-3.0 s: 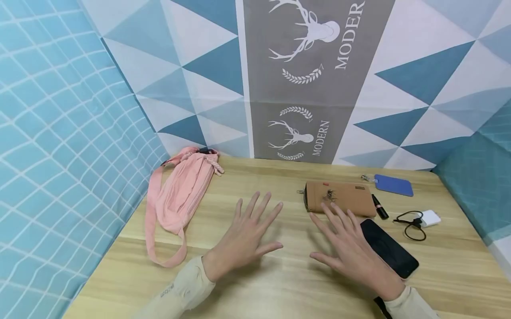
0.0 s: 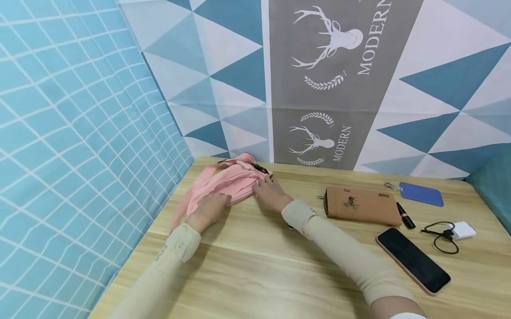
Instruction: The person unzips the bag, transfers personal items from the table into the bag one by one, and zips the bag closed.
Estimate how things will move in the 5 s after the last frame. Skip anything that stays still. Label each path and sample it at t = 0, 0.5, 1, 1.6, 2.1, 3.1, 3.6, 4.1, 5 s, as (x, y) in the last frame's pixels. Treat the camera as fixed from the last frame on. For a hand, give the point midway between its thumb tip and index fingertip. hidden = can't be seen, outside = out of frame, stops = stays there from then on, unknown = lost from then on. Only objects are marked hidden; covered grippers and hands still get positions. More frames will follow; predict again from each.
pink waist bag: (228, 183) (241, 190) (257, 201) (273, 216) (271, 220) (272, 230) (273, 230) (280, 232) (280, 235)
left hand: (222, 207) (235, 207) (250, 217) (266, 234) (291, 245) (305, 244) (302, 242) (281, 241) (243, 242)
right hand: (251, 193) (271, 208) (293, 212) (314, 248) (307, 247) (314, 246) (318, 245) (325, 245) (325, 247)

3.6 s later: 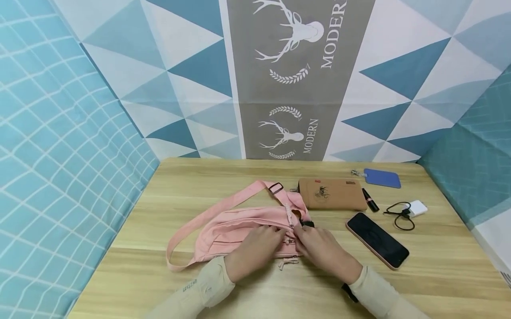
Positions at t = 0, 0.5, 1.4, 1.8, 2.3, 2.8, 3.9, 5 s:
pink waist bag: (248, 230) (255, 232) (255, 235) (254, 235) (254, 236) (261, 234) (274, 221) (266, 216)
left hand: (278, 239) (257, 240) (218, 246) (196, 252) (215, 242) (250, 239) (252, 204) (238, 203)
right hand: (293, 239) (300, 239) (299, 241) (302, 240) (300, 239) (290, 248) (253, 254) (249, 226)

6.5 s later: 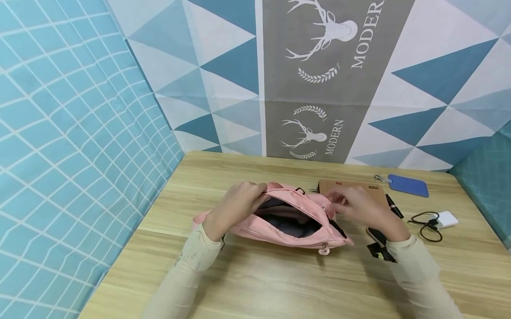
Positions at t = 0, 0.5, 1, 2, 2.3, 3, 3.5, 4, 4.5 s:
brown zip wallet: (351, 196) (352, 197) (352, 197) (352, 195) (353, 198) (353, 197) (347, 190) (324, 188) (294, 199)
right hand: (326, 203) (354, 189) (351, 195) (354, 192) (358, 192) (358, 194) (354, 186) (337, 190) (307, 206)

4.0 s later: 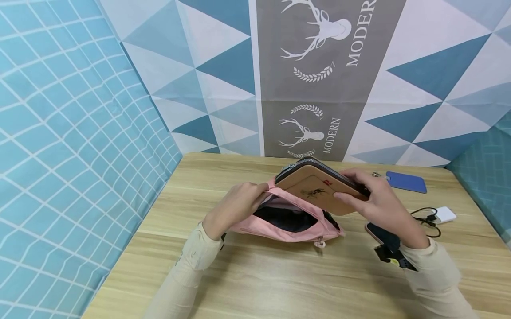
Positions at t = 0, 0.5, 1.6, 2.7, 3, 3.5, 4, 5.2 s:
pink waist bag: (281, 215) (280, 226) (276, 212) (279, 206) (278, 200) (278, 200) (275, 201) (275, 215)
brown zip wallet: (321, 187) (291, 198) (283, 209) (283, 208) (281, 219) (282, 210) (278, 198) (274, 205)
left hand: (263, 197) (264, 193) (253, 197) (256, 185) (262, 188) (257, 187) (253, 184) (253, 190)
right hand: (334, 188) (304, 205) (300, 216) (299, 214) (298, 216) (299, 212) (301, 203) (288, 207)

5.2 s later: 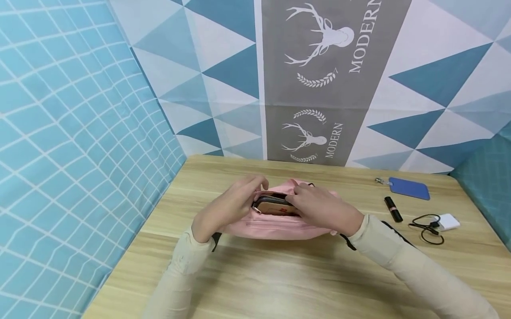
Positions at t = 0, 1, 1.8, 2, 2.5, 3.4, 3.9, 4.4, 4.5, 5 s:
pink waist bag: (277, 217) (281, 218) (289, 221) (292, 222) stops
brown zip wallet: (275, 206) (287, 208) (297, 215) stops
black lipstick tube: (393, 209) (393, 209) (393, 209) (393, 209) (393, 209) (393, 209) (393, 209) (384, 207) (382, 203) (336, 190)
left hand: (256, 192) (252, 209) (266, 213) (277, 221) (279, 223) (284, 233) (285, 231) (272, 233) stops
right hand: (290, 209) (302, 226) (302, 216) (300, 220) (313, 219) (366, 190) (393, 203) (391, 208) (389, 206) (353, 196)

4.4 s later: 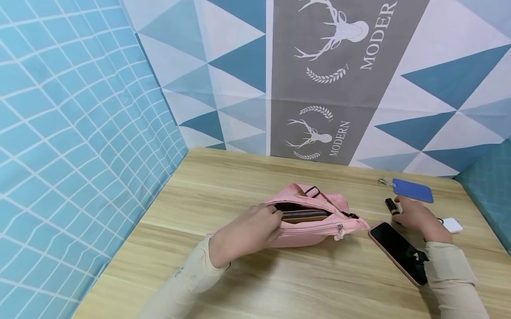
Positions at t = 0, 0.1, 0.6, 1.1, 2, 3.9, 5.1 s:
pink waist bag: (302, 220) (301, 219) (299, 220) (291, 221) (286, 223) (302, 219) (293, 223)
black lipstick tube: (393, 208) (391, 205) (351, 190) (310, 203) hidden hidden hidden
blue card holder with clip: (413, 191) (413, 191) (413, 191) (413, 191) (413, 191) (409, 188) (399, 172)
left hand: (276, 230) (273, 230) (274, 233) (275, 234) (275, 232) (274, 219) (260, 213)
right hand: (395, 209) (393, 208) (360, 196) (319, 207) (276, 205) (391, 189) (396, 179)

